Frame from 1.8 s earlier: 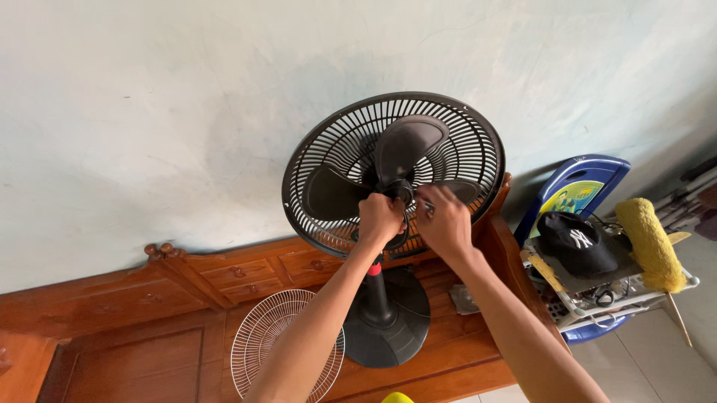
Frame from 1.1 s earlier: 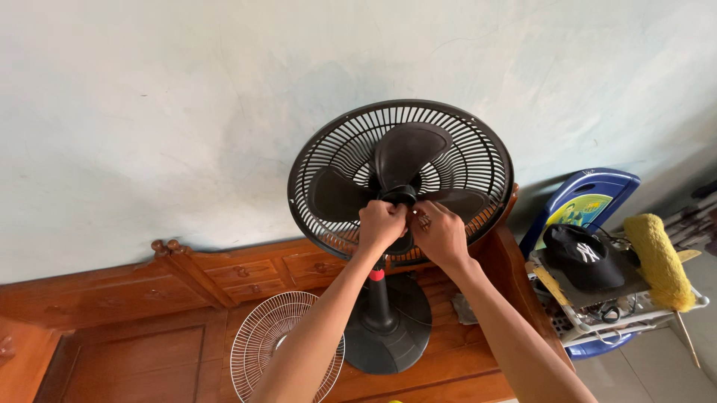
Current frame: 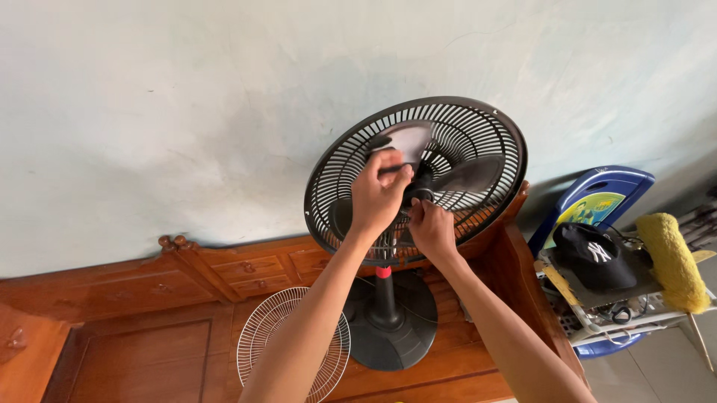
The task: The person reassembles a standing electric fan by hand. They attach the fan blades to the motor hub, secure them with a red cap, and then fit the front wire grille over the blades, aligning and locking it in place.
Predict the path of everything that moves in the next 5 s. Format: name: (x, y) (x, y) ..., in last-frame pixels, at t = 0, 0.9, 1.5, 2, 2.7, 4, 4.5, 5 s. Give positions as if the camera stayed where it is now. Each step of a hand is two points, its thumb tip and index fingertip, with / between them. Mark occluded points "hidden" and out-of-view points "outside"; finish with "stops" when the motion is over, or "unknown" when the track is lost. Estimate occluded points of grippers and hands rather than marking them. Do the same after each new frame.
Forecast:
red round cap: hidden hidden hidden hidden hidden hidden (473, 222) (447, 207)
left hand: (408, 170)/(402, 162) (400, 209)/(398, 208) (402, 212)/(413, 218) (411, 196)/(414, 208) (416, 199)/(415, 202) (416, 192)/(419, 196) (415, 198)/(419, 204) (445, 202)/(437, 183)
right hand: (415, 203)/(416, 215) (414, 203)/(422, 203) (418, 194)/(408, 208) (415, 206)/(420, 207) (440, 202)/(433, 192) (448, 187)/(450, 159) (485, 226)/(482, 199) (466, 191)/(446, 194)

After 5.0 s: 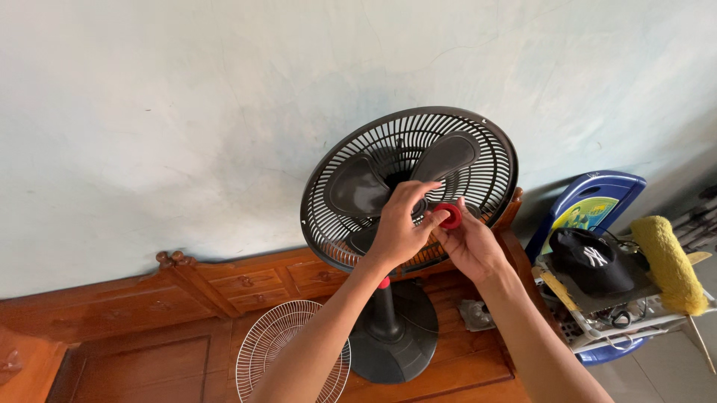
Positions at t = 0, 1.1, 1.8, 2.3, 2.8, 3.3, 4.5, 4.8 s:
red round cap: (447, 216) (425, 226) (420, 212) (421, 216) (420, 214) stops
left hand: (444, 211)/(436, 193) (400, 193)/(400, 186) (402, 203)/(409, 189) (414, 205)/(406, 194) (411, 201)/(403, 203) (404, 192)/(406, 180) (383, 211)/(388, 219) (381, 212)/(386, 218)
right hand: (465, 200)/(445, 204) (434, 229)/(428, 219) (416, 221)/(429, 209) (417, 226)/(423, 210) (417, 223)/(424, 205) (419, 218)/(433, 202) (415, 214)/(426, 213) (414, 215)/(425, 216)

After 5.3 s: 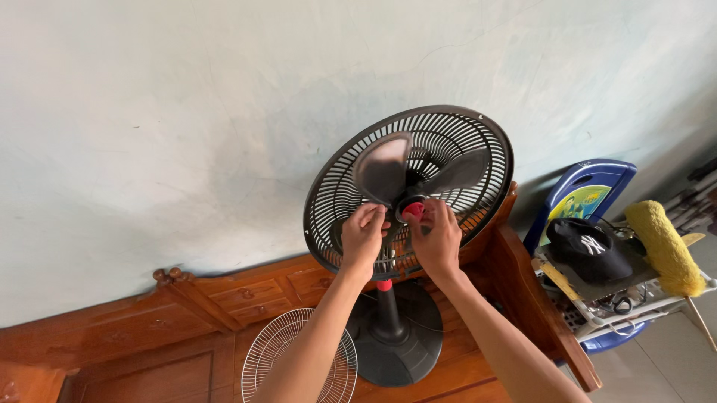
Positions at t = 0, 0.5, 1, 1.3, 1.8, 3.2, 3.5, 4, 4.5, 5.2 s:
left hand: (382, 208)/(384, 209) (385, 208)/(373, 197) (370, 229)/(385, 243) (361, 233)/(384, 251) (368, 243)/(394, 253) (406, 209)/(416, 218) (406, 210)/(415, 219) (403, 210)/(412, 219) (401, 210)/(410, 218) (369, 235)/(389, 235)
right hand: (411, 214)/(423, 204) (410, 217)/(421, 203) (406, 215)/(420, 206) (407, 215)/(417, 207) (410, 208)/(418, 222) (433, 182)/(429, 172) (420, 185)/(418, 175) (436, 196)/(439, 189) (439, 206)/(442, 204) (403, 215)/(418, 214)

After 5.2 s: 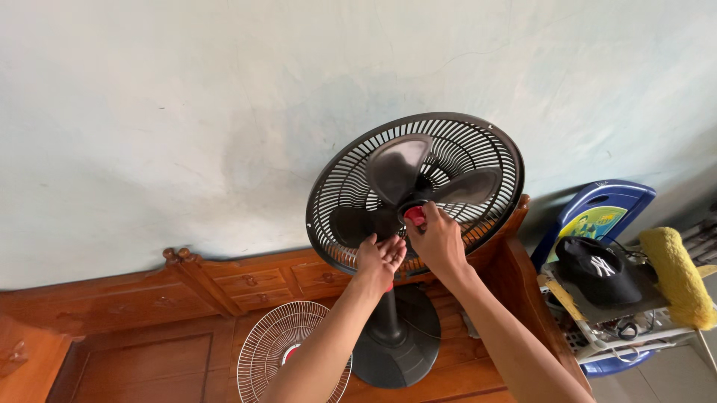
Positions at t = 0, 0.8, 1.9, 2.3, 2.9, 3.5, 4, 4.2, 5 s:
left hand: (373, 235)/(393, 237) (388, 225)/(400, 237) (385, 198)/(390, 214) (391, 200)/(396, 201) (370, 222)/(387, 240) (370, 211)/(375, 226) (375, 206)/(379, 221) (378, 200)/(380, 217) (408, 214)/(418, 227)
right hand: (408, 218)/(423, 218) (410, 217)/(424, 209) (412, 223)/(423, 210) (416, 225)/(416, 210) (412, 216)/(422, 211) (412, 215)/(425, 210) (415, 212)/(426, 213) (412, 219)/(428, 207) (443, 208)/(439, 187)

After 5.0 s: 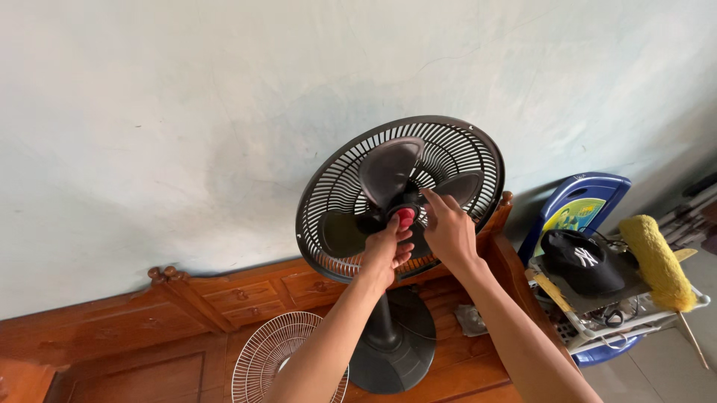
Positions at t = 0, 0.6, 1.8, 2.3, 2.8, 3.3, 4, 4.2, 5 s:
left hand: (397, 216)/(408, 228) (404, 212)/(413, 222) (371, 212)/(376, 220) (371, 213)/(378, 223) (373, 205)/(375, 219) (369, 200)/(372, 211) (377, 203)/(380, 216) (375, 201)/(376, 215) (377, 198)/(374, 197)
right hand: (430, 208)/(425, 187) (428, 228)/(425, 220) (396, 221)/(410, 219) (397, 218)/(409, 221) (395, 222)/(414, 225) (405, 212)/(395, 214) (398, 215)/(400, 227) (395, 217)/(400, 224) (408, 208)/(394, 218)

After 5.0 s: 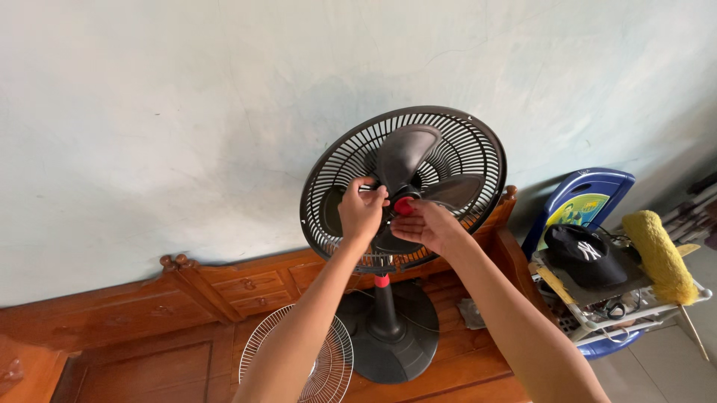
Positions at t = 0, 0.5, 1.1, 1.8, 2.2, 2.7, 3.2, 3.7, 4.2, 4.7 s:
left hand: (383, 189)/(379, 188) (368, 207)/(374, 217) (377, 189)/(372, 201) (383, 188)/(375, 199) (399, 211)/(386, 221) (417, 199)/(417, 216) (418, 200)/(412, 225) (418, 203)/(412, 226) (410, 222)/(409, 223) (354, 216)/(357, 228)
right hand: (413, 200)/(399, 210) (415, 200)/(403, 211) (412, 202)/(402, 213) (404, 205)/(404, 218) (420, 202)/(422, 198) (438, 203)/(425, 187) (435, 214)/(432, 206) (424, 204)/(422, 181) (410, 209)/(421, 215) (411, 204)/(404, 213)

